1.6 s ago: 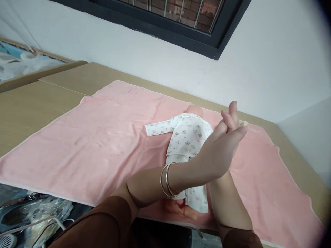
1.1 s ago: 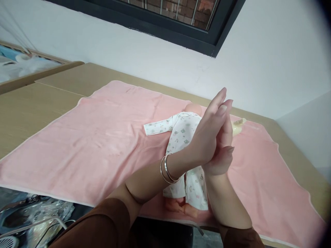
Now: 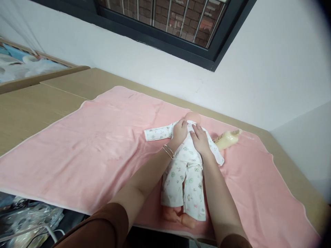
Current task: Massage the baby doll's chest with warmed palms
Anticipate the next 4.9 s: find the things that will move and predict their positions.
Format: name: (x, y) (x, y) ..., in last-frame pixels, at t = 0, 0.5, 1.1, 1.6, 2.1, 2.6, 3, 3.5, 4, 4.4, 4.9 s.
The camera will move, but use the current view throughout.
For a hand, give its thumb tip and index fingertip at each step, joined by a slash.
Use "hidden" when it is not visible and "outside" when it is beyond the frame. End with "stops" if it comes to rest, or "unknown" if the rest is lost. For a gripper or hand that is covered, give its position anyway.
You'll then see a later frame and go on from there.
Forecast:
baby doll in white patterned pajamas: (187, 158) (189, 159) (190, 159) (189, 159) (189, 159) (193, 159) stops
left hand: (184, 121)/(188, 124) (182, 117)/(187, 121) (181, 119)/(187, 123) (187, 126)/(189, 125) (192, 132)/(188, 125) (192, 132)/(190, 128) (190, 130)/(190, 126) (192, 132)/(190, 130) (193, 134)/(192, 136) (191, 128)/(188, 126) (192, 129)/(188, 126)
right hand: (191, 131)/(191, 126) (186, 137)/(181, 129) (187, 134)/(187, 127) (191, 132)/(189, 125) (195, 131)/(195, 128) (196, 132)/(194, 130) (196, 131)/(195, 130) (197, 133)/(194, 133) (196, 137)/(193, 134) (195, 131)/(195, 128) (195, 131)/(194, 128)

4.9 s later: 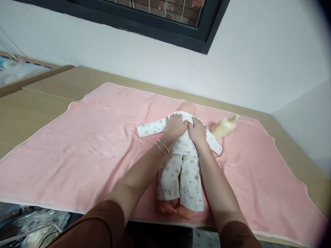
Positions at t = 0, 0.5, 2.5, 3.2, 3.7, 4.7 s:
left hand: (186, 120)/(182, 117) (187, 123)/(185, 124) (187, 120)/(182, 115) (186, 120)/(180, 116) (186, 121)/(182, 119) (185, 119)/(183, 116)

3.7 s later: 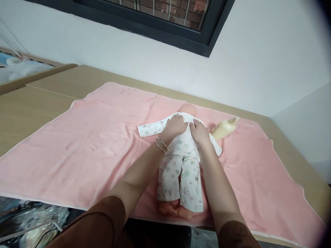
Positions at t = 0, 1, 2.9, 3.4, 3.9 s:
baby doll in white patterned pajamas: (184, 151) (184, 151) (160, 174) stops
left hand: (187, 122)/(183, 119) (186, 119)/(184, 116) (155, 136)/(158, 128) outside outside
right hand: (191, 122)/(190, 122) (190, 122)/(192, 115) unknown

